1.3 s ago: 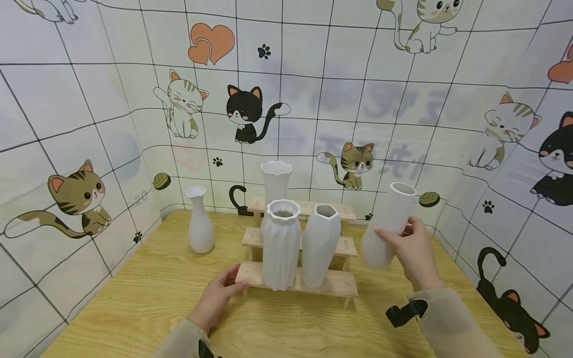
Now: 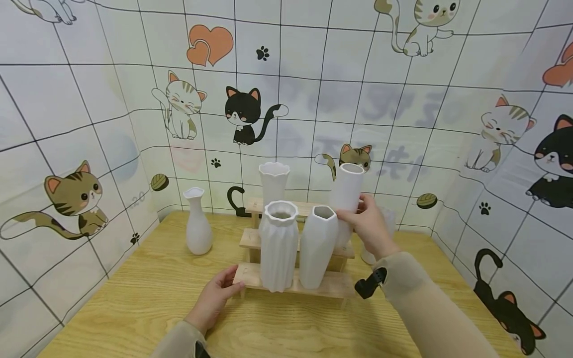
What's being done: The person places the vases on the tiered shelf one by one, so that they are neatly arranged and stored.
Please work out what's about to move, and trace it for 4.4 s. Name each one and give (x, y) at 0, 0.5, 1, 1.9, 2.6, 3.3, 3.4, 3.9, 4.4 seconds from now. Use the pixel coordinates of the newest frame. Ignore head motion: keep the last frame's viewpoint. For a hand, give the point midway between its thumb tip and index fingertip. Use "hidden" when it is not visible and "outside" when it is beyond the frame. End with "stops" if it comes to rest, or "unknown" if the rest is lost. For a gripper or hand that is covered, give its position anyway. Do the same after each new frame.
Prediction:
right hand: (347, 202) (342, 201) (340, 202) (341, 204) (341, 208) (344, 213) (343, 216) (345, 230) (362, 239)

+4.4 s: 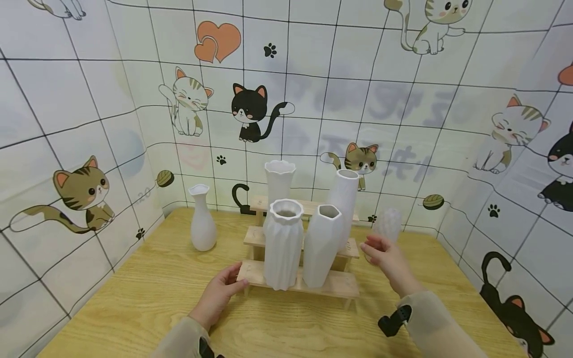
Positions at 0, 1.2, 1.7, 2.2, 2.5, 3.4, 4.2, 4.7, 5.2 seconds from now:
white diamond-textured vase: (385, 231) (385, 231) (384, 235) (384, 234) (384, 234) (385, 234) (394, 210) (393, 184) (372, 172)
right hand: (367, 239) (398, 232) (393, 232) (388, 233) (388, 234) (390, 235) (400, 210) (396, 183) (376, 173)

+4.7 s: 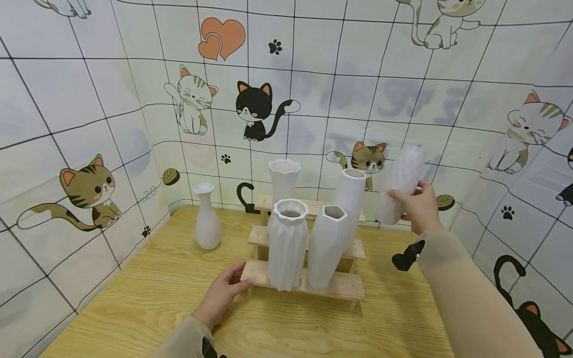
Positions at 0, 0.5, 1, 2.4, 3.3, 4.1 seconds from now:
white diamond-textured vase: (401, 185) (379, 172) (367, 165) (355, 164) stops
right hand: (405, 184) (383, 173) (370, 171) (361, 176) (363, 178) (383, 200)

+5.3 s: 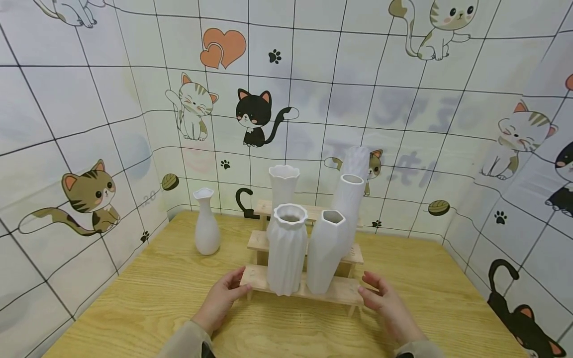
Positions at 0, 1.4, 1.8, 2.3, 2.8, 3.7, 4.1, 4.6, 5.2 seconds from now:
left hand: (252, 276) (251, 274) (234, 263) (203, 240) (205, 230) (209, 231) (209, 231) (210, 231) (212, 223)
right hand: (364, 280) (359, 289) stops

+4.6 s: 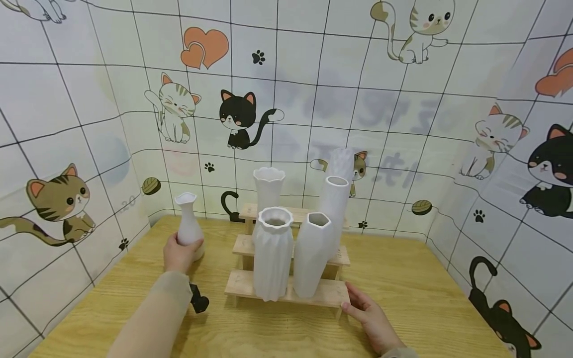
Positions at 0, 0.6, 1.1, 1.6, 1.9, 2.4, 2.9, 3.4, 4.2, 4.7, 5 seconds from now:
white narrow-necked bulb vase: (190, 228) (191, 221) (204, 201) (217, 184) (229, 178) (243, 176) (249, 178) (252, 178) (256, 177) (258, 167) (260, 165)
left hand: (194, 236) (196, 228) (209, 208) (222, 192) (234, 187) (249, 185) (253, 185) (258, 186) stops

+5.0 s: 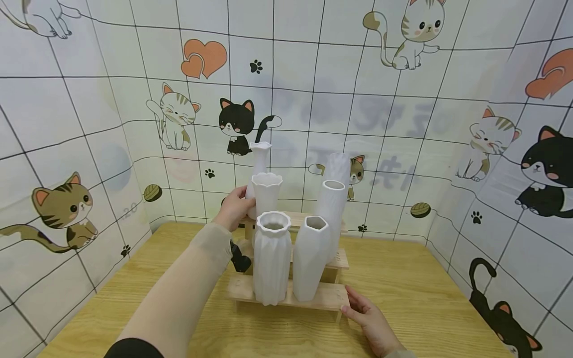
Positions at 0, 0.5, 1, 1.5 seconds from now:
left hand: (259, 192) (258, 194) (252, 199) (245, 208)

